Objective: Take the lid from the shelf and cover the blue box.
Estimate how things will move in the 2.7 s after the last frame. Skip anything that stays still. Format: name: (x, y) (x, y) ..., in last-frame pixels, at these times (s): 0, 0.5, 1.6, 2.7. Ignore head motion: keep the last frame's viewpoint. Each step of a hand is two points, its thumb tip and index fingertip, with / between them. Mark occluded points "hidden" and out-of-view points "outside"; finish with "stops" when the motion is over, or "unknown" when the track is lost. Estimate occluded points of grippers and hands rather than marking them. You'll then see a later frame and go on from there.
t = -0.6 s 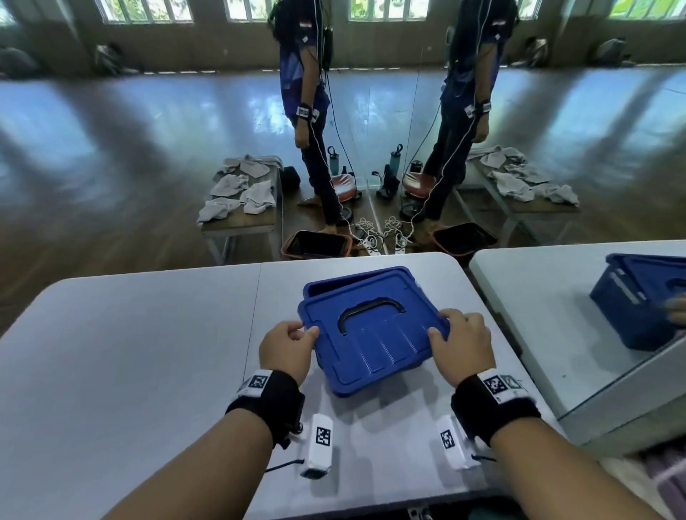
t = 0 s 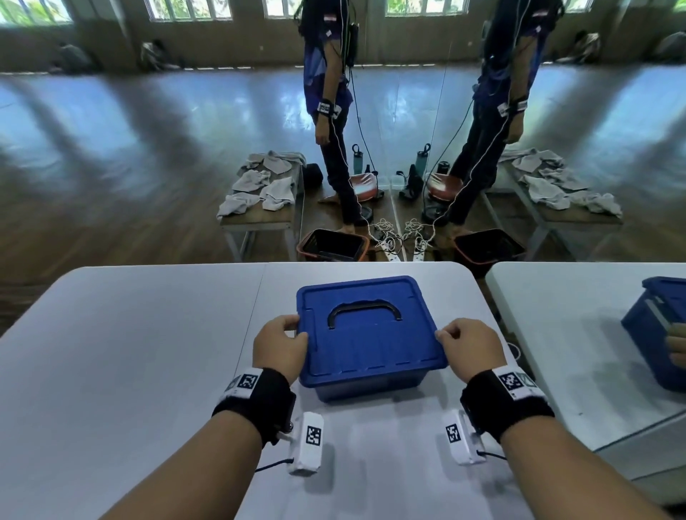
left hand: (302, 332)/(302, 318) (295, 333)/(283, 324) (305, 334)/(299, 344) (304, 332)/(302, 341)
right hand: (442, 332)/(444, 345) (435, 332)/(442, 317) (433, 341)/(424, 343) (418, 334)/(433, 345)

